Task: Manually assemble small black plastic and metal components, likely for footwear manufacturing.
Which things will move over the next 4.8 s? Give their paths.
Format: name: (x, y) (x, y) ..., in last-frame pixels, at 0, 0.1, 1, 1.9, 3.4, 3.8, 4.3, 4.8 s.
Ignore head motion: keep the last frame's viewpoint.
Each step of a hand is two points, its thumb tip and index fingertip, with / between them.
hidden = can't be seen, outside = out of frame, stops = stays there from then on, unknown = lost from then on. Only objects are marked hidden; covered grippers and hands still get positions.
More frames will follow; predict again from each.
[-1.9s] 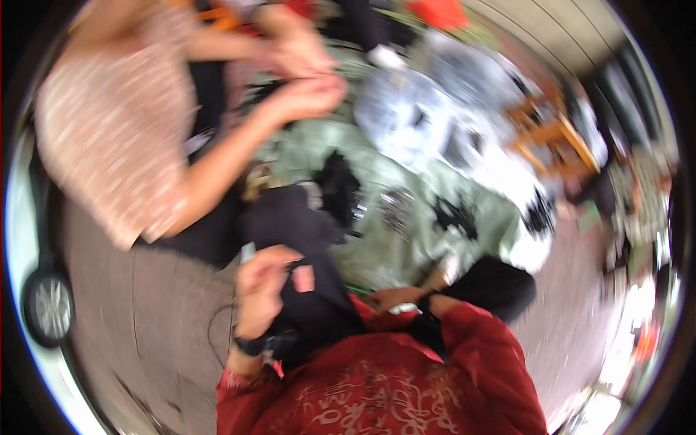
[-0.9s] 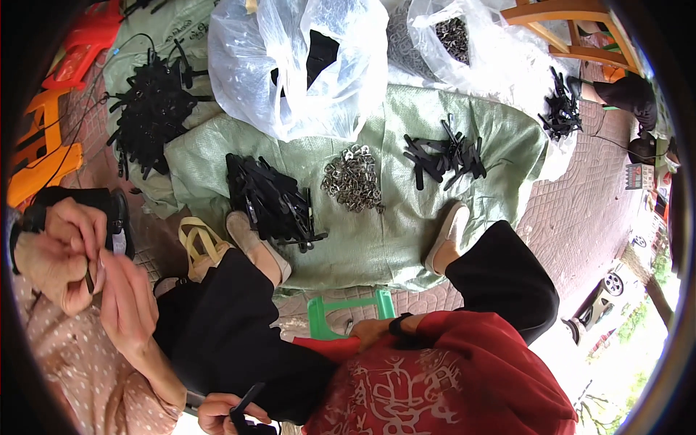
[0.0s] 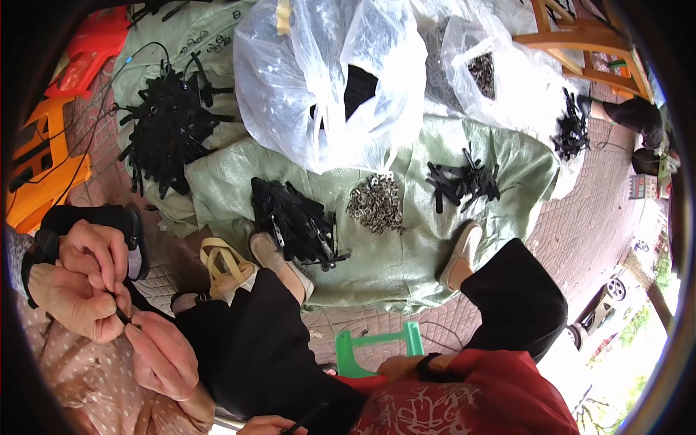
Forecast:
long black strap: (304, 420) (302, 418) (254, 337) (228, 374) (244, 391) (304, 434) outside (378, 385)
green plastic stool: (378, 347) (377, 336) (378, 261) (360, 246) (369, 229) stops
left hand: outside/(279, 423) outside/(277, 422) (242, 371)/(239, 364) (231, 395)/(233, 385) (256, 410)/(246, 408) (289, 420)/(280, 424) (323, 426)/(314, 420) (357, 393)/(359, 392)
right hand: (381, 384)/(379, 378) (385, 379)/(383, 373) (400, 310)/(390, 307) (387, 293)/(377, 274) (334, 199)/(330, 202) (340, 235)/(332, 222) (399, 272)/(381, 251) (432, 359)/(433, 341)

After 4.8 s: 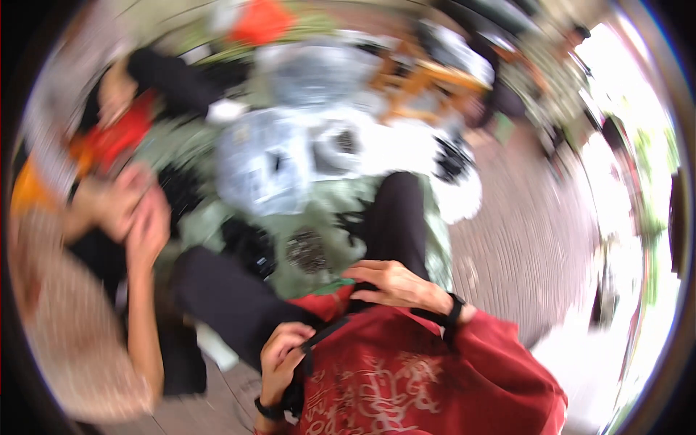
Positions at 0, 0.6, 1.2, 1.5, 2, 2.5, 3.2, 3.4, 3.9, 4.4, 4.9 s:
long black strap: (321, 336) (320, 302) (318, 280) (317, 284) (319, 287) (320, 293) (327, 296) (324, 294) (322, 286) (327, 285) (330, 298)
short black strap with metal buckle: hidden hidden (412, 418) (406, 434) hidden hidden hidden hidden hidden hidden hidden
left hand: (304, 349)/(305, 346) (307, 308)/(305, 307) (307, 283)/(310, 280) (305, 287)/(308, 286) (306, 292)/(305, 293) (304, 302)/(307, 301) (314, 303)/(315, 300) (310, 302)/(313, 297) (304, 299)/(307, 293) (297, 302)/(299, 299) (317, 312)/(321, 311)
right hand: (358, 298)/(349, 275) (427, 390)/(423, 390) (392, 425)/(398, 423) (389, 433)/outside (422, 427)/(425, 426) (465, 416)/(469, 408) outside (415, 388)/(414, 385) (421, 321)/(419, 324) (424, 327)/(423, 308) (482, 339)/(468, 325)

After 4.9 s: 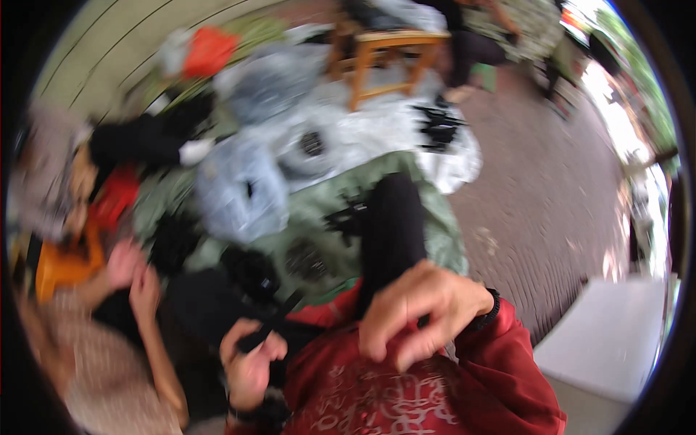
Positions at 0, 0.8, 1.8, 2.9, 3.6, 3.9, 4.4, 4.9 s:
long black strap: (270, 323) (270, 282) (245, 247) (249, 258) (253, 259) (250, 267) (256, 268) (258, 270)
short black strap with metal buckle: hidden (291, 268) (262, 238) (271, 238) (274, 240) (273, 245) (273, 254) (281, 253)
left hand: (259, 338)/(263, 336) (273, 282)/(279, 278) (248, 243)/(251, 246) (251, 248)/(257, 249) (254, 264)/(259, 257) (248, 269)/(254, 263) (256, 262)/(263, 259) (252, 270)/(260, 267)
right hand: (402, 366)/(383, 349) (289, 276)/(275, 264) (262, 257)/(244, 236) (269, 248)/(255, 239) (274, 252)/(261, 242) (273, 257)/(259, 247) (277, 262)/(261, 250) (282, 264)/(274, 252)

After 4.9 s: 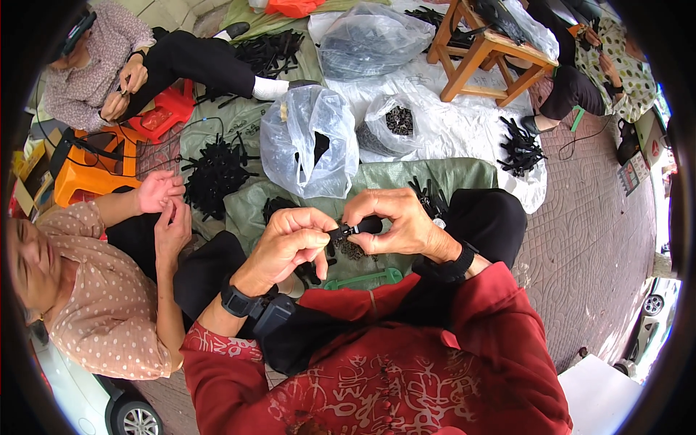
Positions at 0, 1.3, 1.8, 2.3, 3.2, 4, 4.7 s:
long black strap: (329, 236) (327, 217) (326, 222) stops
short black strap with metal buckle: (362, 226) (352, 215) (351, 219) (349, 223) (352, 223) (351, 229) (358, 235)
left hand: (323, 235)/(333, 233) (332, 215)/(340, 208) (337, 225)/(338, 215) (334, 223)/(341, 216) (336, 223)/(342, 219) (337, 224)/(340, 225) (339, 227)/(343, 229)
right hand: (358, 238)/(356, 222) (355, 218)/(353, 213) (352, 223)/(353, 219) (351, 226)/(353, 219) stops

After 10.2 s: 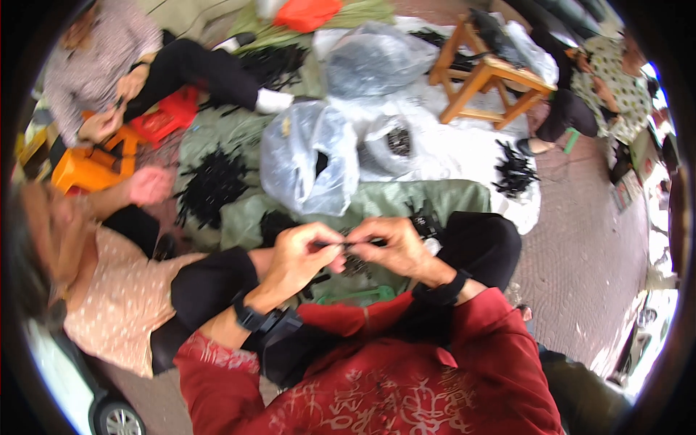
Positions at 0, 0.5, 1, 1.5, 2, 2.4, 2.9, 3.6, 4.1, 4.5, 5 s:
long black strap: (329, 245) (323, 241) (323, 245) (318, 237) (319, 235) (315, 235) (316, 232) (329, 231) (321, 243) (320, 246) (330, 243)
short black strap with metal buckle: (361, 244) (349, 241) (339, 242) (344, 246) (338, 234) (334, 231) (335, 229) (353, 238) (329, 211) (328, 207) (334, 210)
left hand: (337, 247)/(338, 245) (330, 243)/(334, 236) (330, 250)/(334, 239) (328, 240)/(329, 232) (326, 236)/(321, 234) (324, 236)/(321, 237) (325, 232)/(327, 229) (328, 237)/(343, 223) (326, 218)/(327, 215) (322, 214)/(327, 208) (323, 214)/(332, 216)
right hand: (355, 249)/(352, 243) (344, 244)/(346, 242) (339, 243)/(344, 244) (341, 246)/(340, 240) (337, 240)/(336, 231) (336, 233)/(335, 228) (339, 230)/(339, 227) (347, 228)/(346, 227) (340, 223)/(336, 216) (332, 236)/(335, 224) (344, 234)/(342, 225)

